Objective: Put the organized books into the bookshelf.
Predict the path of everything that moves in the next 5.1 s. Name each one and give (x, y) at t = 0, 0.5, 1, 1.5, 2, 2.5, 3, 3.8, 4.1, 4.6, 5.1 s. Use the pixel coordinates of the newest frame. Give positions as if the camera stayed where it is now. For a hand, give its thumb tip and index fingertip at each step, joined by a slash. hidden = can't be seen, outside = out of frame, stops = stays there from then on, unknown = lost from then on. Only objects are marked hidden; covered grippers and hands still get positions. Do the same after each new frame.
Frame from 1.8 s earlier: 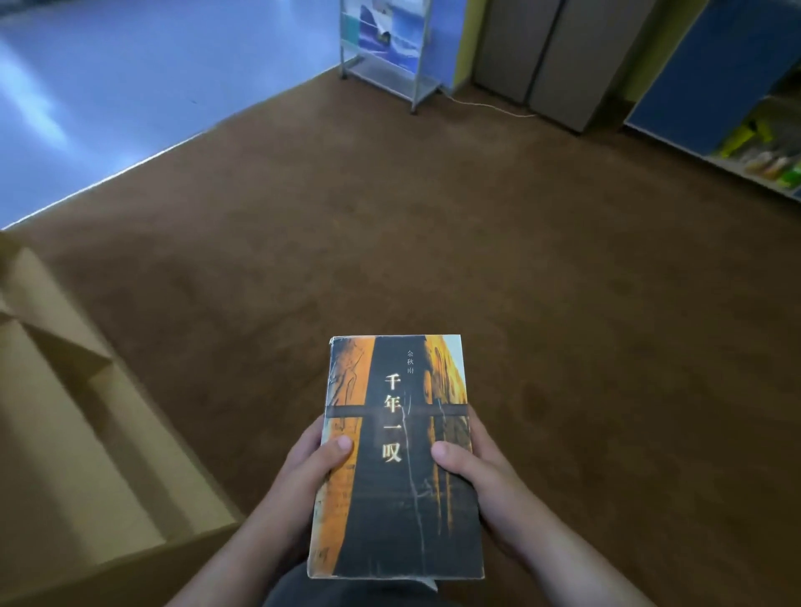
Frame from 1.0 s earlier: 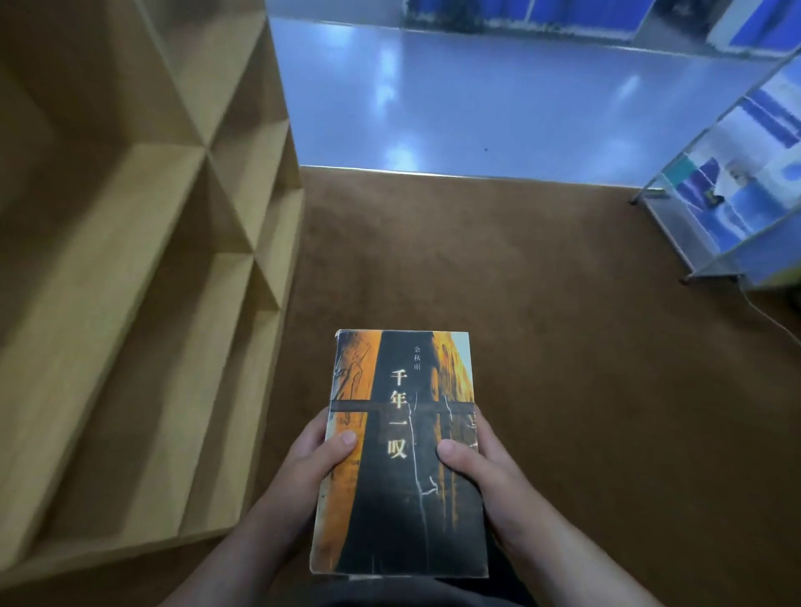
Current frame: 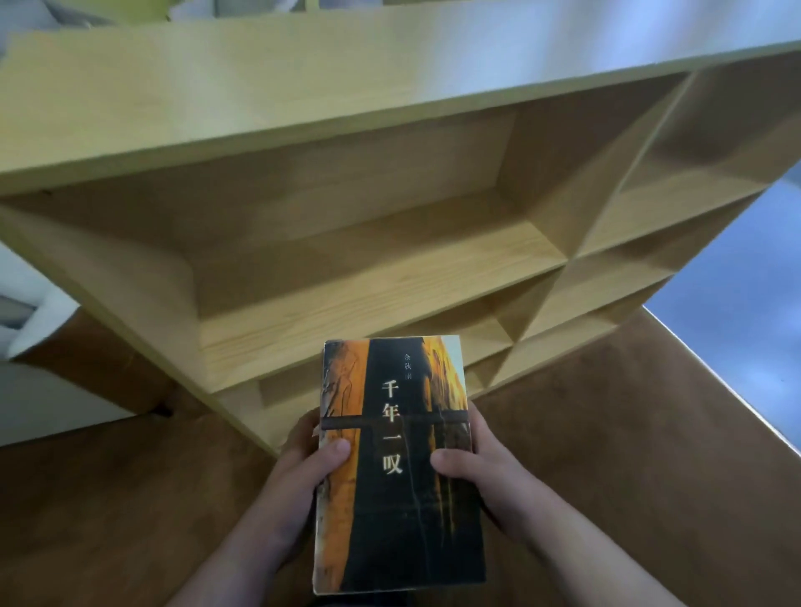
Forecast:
stack of books with black and orange cover: (397, 461) (368, 284) (333, 244) (324, 269) (309, 269) (292, 262) (243, 251) (208, 251) (205, 249) stops
left hand: (358, 464)/(347, 413) (341, 309)/(297, 271) (330, 290)/(264, 241) (330, 312)/(257, 273) (336, 314)/(283, 279) (321, 308)/(262, 275) (266, 283)/(203, 267) (271, 306)/(209, 279) (270, 310)/(212, 278) (270, 311)/(221, 276) (273, 307)/(202, 282)
right hand: (431, 469)/(427, 394) (410, 297)/(376, 259) (381, 265)/(351, 259) (365, 286)/(349, 266) (350, 338)/(338, 278) (326, 326)/(307, 281) (272, 302)/(262, 256) (249, 284)/(254, 249) (247, 285)/(253, 243) (260, 276)/(252, 244) (254, 277)/(255, 242)

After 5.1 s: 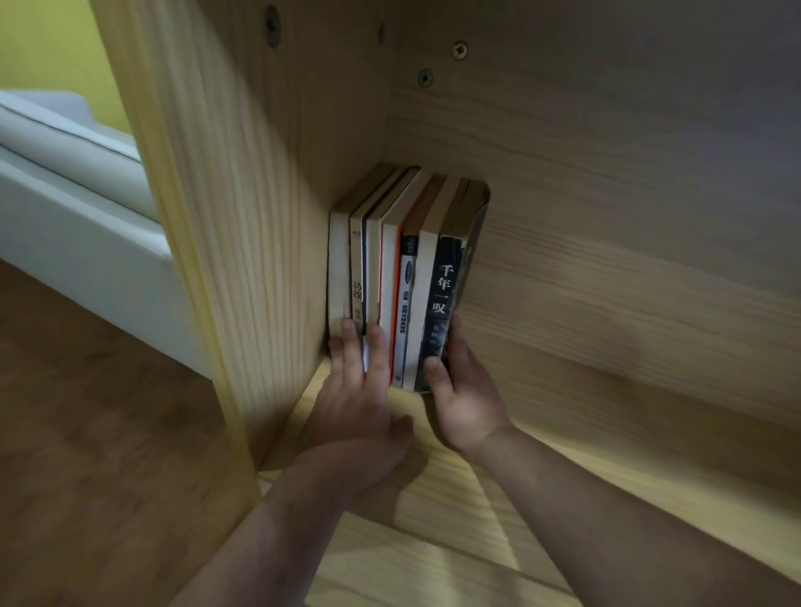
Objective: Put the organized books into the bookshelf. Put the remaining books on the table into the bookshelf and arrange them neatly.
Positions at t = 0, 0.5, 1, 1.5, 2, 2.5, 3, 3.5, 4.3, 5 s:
stack of books with black and orange cover: (400, 275) (392, 315) (392, 315) (392, 315) (392, 315) hidden hidden hidden hidden hidden
left hand: (417, 406)/(363, 318) (353, 523)/(355, 476) outside outside outside outside outside (24, 272)/(39, 280) (261, 224)/(265, 235) (347, 186)/(346, 195)
right hand: (425, 353)/(450, 309) (438, 491)/(446, 442) outside outside outside outside (119, 425)/(121, 430) (198, 355)/(207, 368) (336, 271)/(339, 281) (430, 225)/(428, 232)

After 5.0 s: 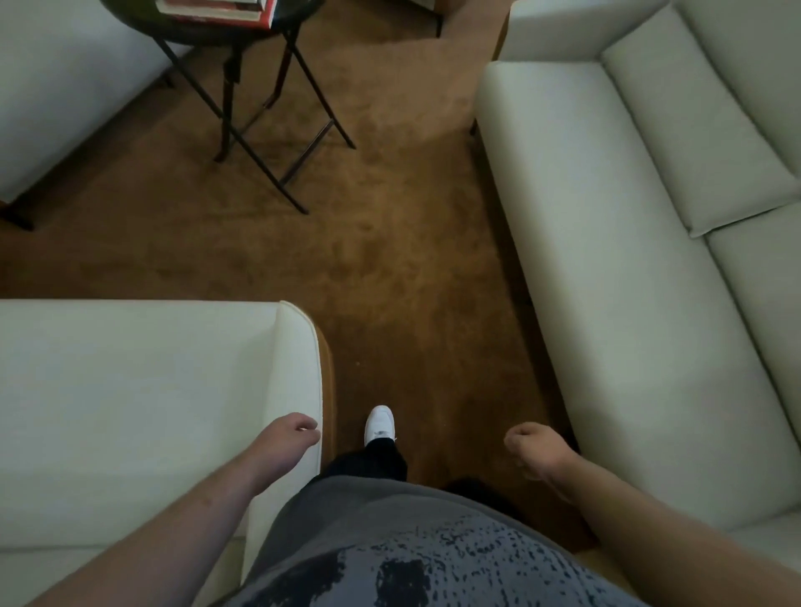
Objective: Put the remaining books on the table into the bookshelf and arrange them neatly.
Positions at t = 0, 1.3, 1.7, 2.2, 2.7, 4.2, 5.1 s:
stack of books with blue cover: (219, 10) (219, 10) (219, 10) (227, 16) (231, 28) (255, 51) (242, 51)
left hand: (315, 428)/(316, 424) (288, 89)/(288, 98) (232, 25)/(239, 38) outside/(200, 4) outside outside/(223, 14) outside
right hand: (510, 441)/(504, 440) (419, 80)/(417, 84) (349, 15)/(351, 22) outside outside outside outside

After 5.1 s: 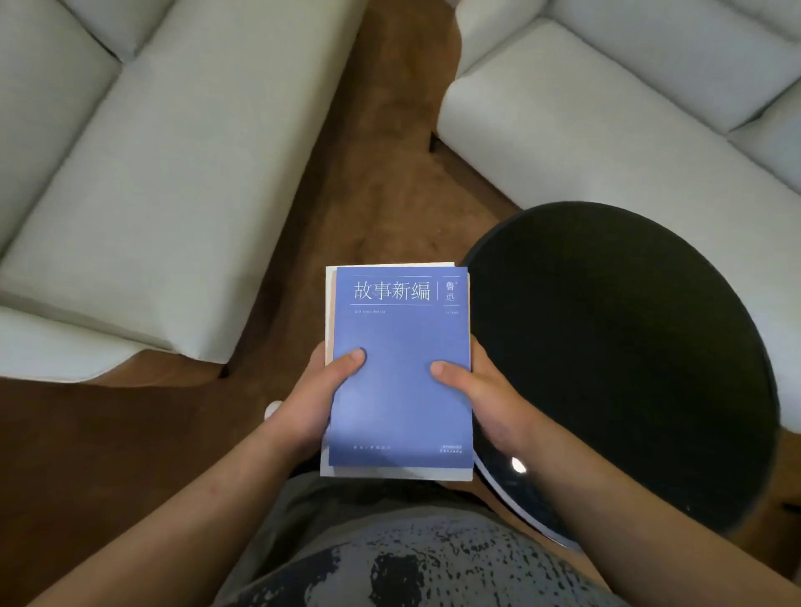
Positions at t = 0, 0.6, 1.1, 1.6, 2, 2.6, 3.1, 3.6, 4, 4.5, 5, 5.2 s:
stack of books with blue cover: (399, 369) (103, 413) outside outside outside outside outside outside outside outside outside outside
left hand: (359, 359)/(369, 337) outside/(35, 393) outside outside outside outside outside outside outside outside outside outside
right hand: (421, 372)/(426, 329) (57, 403)/(104, 366) outside outside outside outside outside outside outside outside outside outside

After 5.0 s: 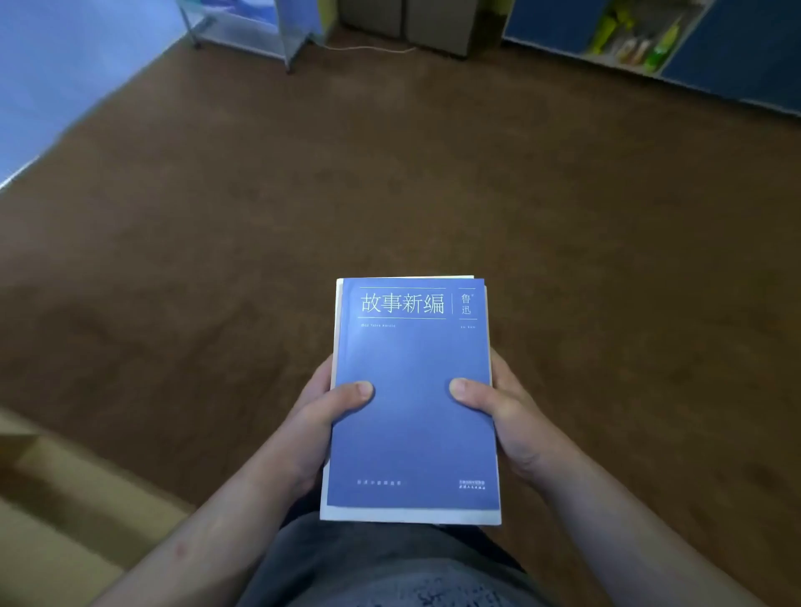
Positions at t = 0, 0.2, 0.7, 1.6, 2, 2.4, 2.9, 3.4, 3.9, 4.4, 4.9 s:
stack of books with blue cover: (412, 397) (324, 346) (106, 260) outside outside outside outside outside outside outside outside
left hand: (366, 389)/(376, 358) (282, 341)/(299, 320) (42, 257)/(79, 251) outside outside outside outside outside outside outside outside
right hand: (440, 392)/(434, 344) (344, 328)/(344, 298) (117, 225)/(135, 224) outside outside outside outside outside outside outside outside

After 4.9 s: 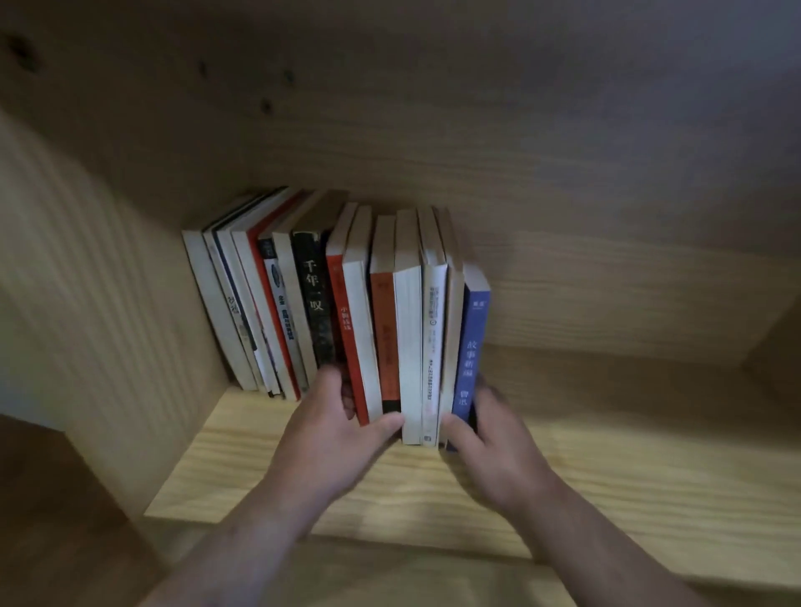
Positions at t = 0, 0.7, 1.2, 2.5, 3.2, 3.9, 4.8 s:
stack of books with blue cover: (407, 328) (413, 383) (391, 369) (387, 353) (392, 370) (434, 333) (388, 399)
pink book with white band: (433, 332) (430, 371) (411, 359) (411, 345) (422, 402) (349, 428) (557, 369)
left hand: (400, 409)/(367, 366) (416, 433)/(412, 349) (392, 402)/(349, 313) (455, 300)/(444, 210) (445, 318)/(433, 246) (287, 394)/(288, 388) (383, 383)/(364, 325)
right hand: (441, 409)/(430, 372) (453, 406)/(436, 374) (411, 422)/(423, 363) (440, 359)/(438, 322) (444, 357)/(439, 324) (439, 371)/(434, 335) (583, 389)/(585, 365)

